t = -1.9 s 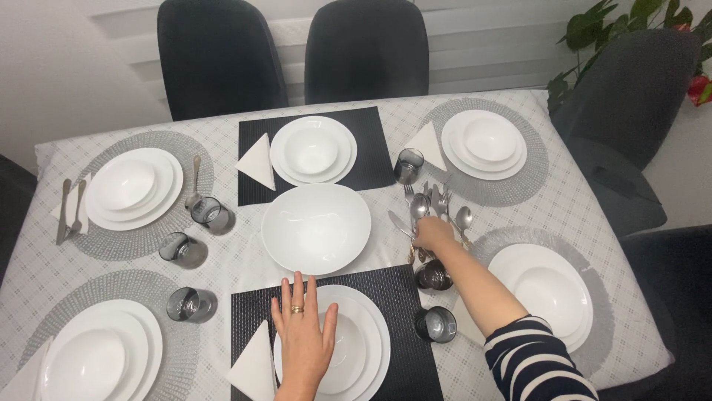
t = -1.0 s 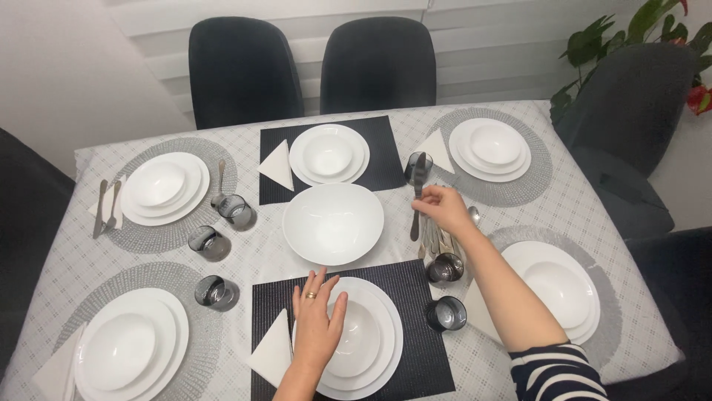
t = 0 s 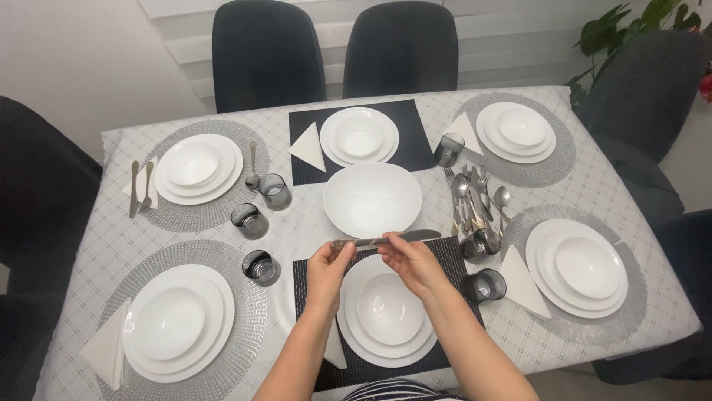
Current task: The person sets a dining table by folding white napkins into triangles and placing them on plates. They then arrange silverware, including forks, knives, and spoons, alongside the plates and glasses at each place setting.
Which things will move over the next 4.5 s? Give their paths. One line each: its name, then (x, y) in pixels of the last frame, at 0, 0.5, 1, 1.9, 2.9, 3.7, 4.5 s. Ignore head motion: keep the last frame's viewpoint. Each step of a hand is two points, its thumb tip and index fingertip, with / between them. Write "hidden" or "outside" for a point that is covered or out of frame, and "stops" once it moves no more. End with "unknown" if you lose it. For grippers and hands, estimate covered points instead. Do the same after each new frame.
silver table knife: (385, 239) (351, 248) (378, 273) (341, 231) (304, 155) stops
left hand: (354, 243)/(354, 241) (333, 241)/(337, 243) (367, 251)/(367, 258) (286, 252)/(278, 239) (228, 232)/(226, 219) (227, 227)/(227, 217) (224, 228)/(225, 218)
right hand: (391, 237)/(384, 238) (385, 258)/(379, 250) (374, 273)/(374, 266) (335, 229)/(333, 226) (298, 151)/(300, 151) (300, 158)/(302, 158) (301, 157)/(304, 159)

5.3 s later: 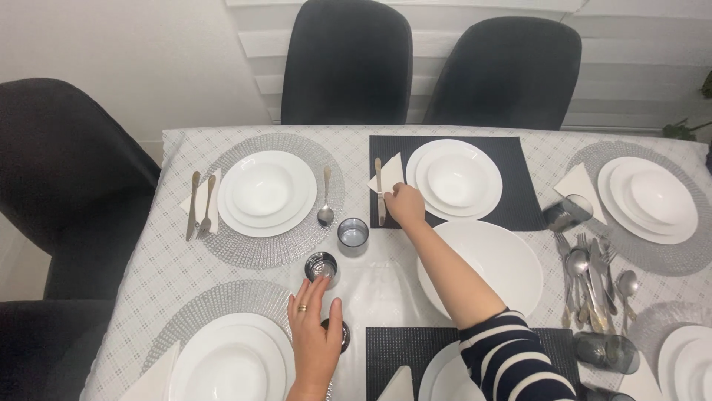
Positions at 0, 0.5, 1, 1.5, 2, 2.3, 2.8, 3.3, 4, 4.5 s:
left hand: (336, 303)/(329, 281) (381, 325)/(369, 294) (427, 376)/(409, 336) outside/(455, 377) outside/(481, 386) outside/(482, 377) outside/(508, 373) outside/(558, 363) (604, 385)/(582, 347) (594, 379)/(570, 341)
right hand: (391, 196)/(397, 202) (400, 267)/(411, 240) (450, 363)/(461, 318) outside/(520, 360) outside/(563, 375) outside/(571, 375) outside/(597, 376) (660, 385)/(674, 347) (608, 289)/(596, 282) (605, 288)/(592, 283)

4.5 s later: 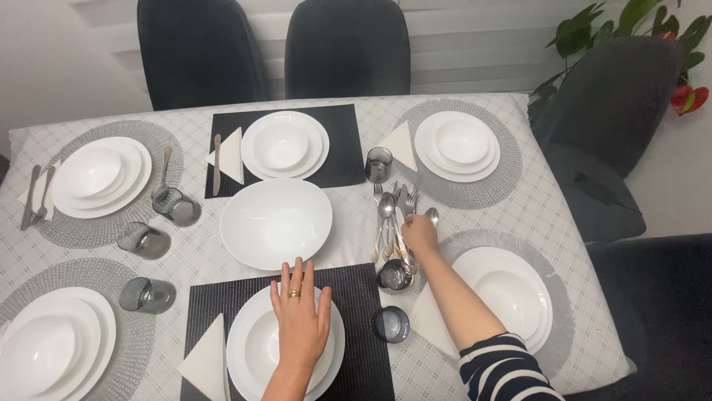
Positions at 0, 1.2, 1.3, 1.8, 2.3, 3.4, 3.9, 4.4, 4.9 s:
silver fork: (411, 217) (414, 210) (416, 210) (429, 209) (444, 190) (343, 256) (297, 287) (250, 288) (210, 245)
left hand: (325, 291)/(311, 263) (304, 295)/(287, 270) (303, 294)/(287, 270) (313, 292)/(299, 267) (321, 294)/(309, 270) (301, 291)/(306, 299) (266, 291)/(269, 301) (182, 270)/(191, 267) (142, 282)/(132, 254)
right hand: (407, 226)/(403, 224) (413, 198)/(416, 198) (416, 198)/(419, 198) (443, 195)/(445, 196) (472, 180)/(473, 182) (381, 224)/(385, 211) (321, 285)/(318, 285) (246, 299)/(251, 298) (205, 254)/(209, 256)

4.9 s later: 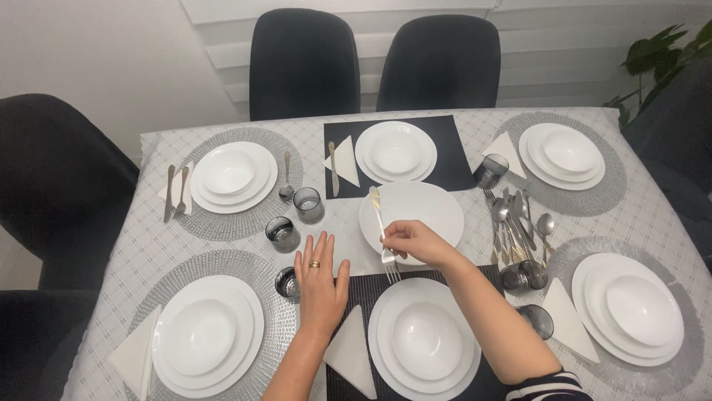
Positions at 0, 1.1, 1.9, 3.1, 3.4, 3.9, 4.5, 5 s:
silver fork: (384, 234) (347, 163) (344, 171) stops
left hand: (345, 263)/(332, 237) (323, 244)/(310, 223) (317, 245)/(304, 226) (327, 243)/(315, 223) (340, 251)/(329, 228) (362, 272)/(350, 246) (426, 285)/(412, 257) (472, 299)/(455, 272)
right hand: (383, 242)/(383, 244) (347, 167)/(346, 169) (354, 176)/(353, 178) (361, 184)/(365, 173) (369, 203)/(374, 187) (388, 255)/(395, 234) (473, 260)/(475, 239) (557, 233)/(553, 227)

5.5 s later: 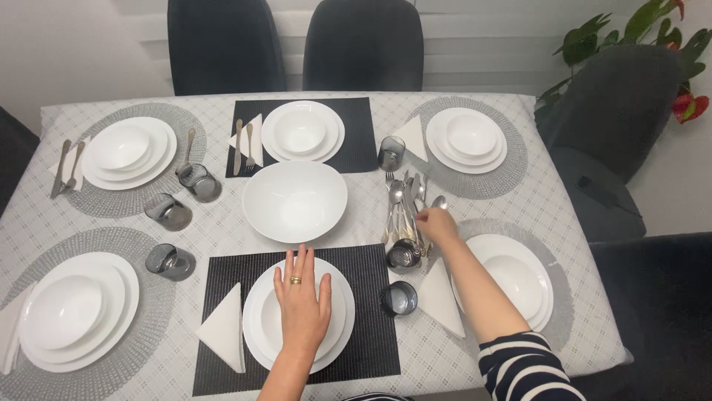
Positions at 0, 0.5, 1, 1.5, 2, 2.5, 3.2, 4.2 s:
silver spoon: (394, 207) (392, 210) (393, 198) (360, 203) (341, 221) (359, 184) (361, 132) (356, 138)
left hand: (325, 277)/(311, 251) (319, 272)/(305, 247) (322, 261)/(311, 237) (347, 236)/(345, 241) (324, 221)/(324, 233) (291, 197)/(288, 191) (259, 207)/(258, 199) (259, 203)/(257, 195)
right hand: (417, 223)/(414, 220) (392, 214)/(398, 208) (387, 201)/(389, 201) (355, 207)/(355, 213) (351, 217)/(348, 217) (360, 195)/(359, 193) (363, 137)/(360, 136) (361, 138)/(361, 141)

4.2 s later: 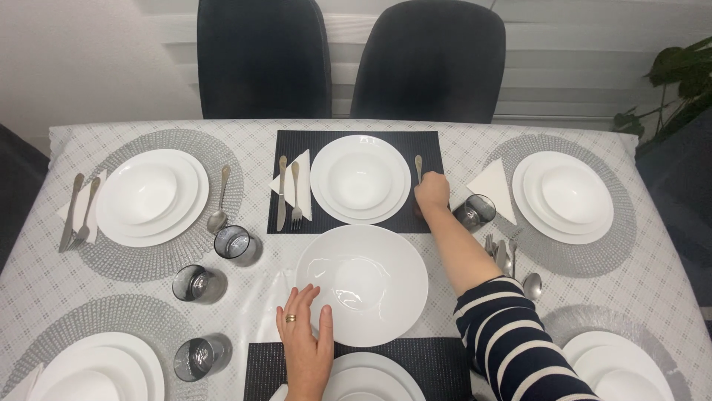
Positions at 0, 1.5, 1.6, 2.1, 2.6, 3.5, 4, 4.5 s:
silver table knife: hidden (510, 309) (510, 309) (510, 309) (510, 309) (516, 314) (601, 317) outside
left hand: (326, 311)/(320, 292) (390, 393)/(367, 353) (401, 400)/(375, 359) outside/(398, 377) outside/(390, 370) outside/(393, 372) outside/(455, 393) outside
right hand: (426, 186)/(424, 188) (427, 346)/(444, 296) (434, 363)/(452, 311) (525, 323)/(530, 292) (504, 313)/(499, 314) (500, 314)/(513, 325) (551, 298)/(553, 308) (509, 369)/(509, 382)

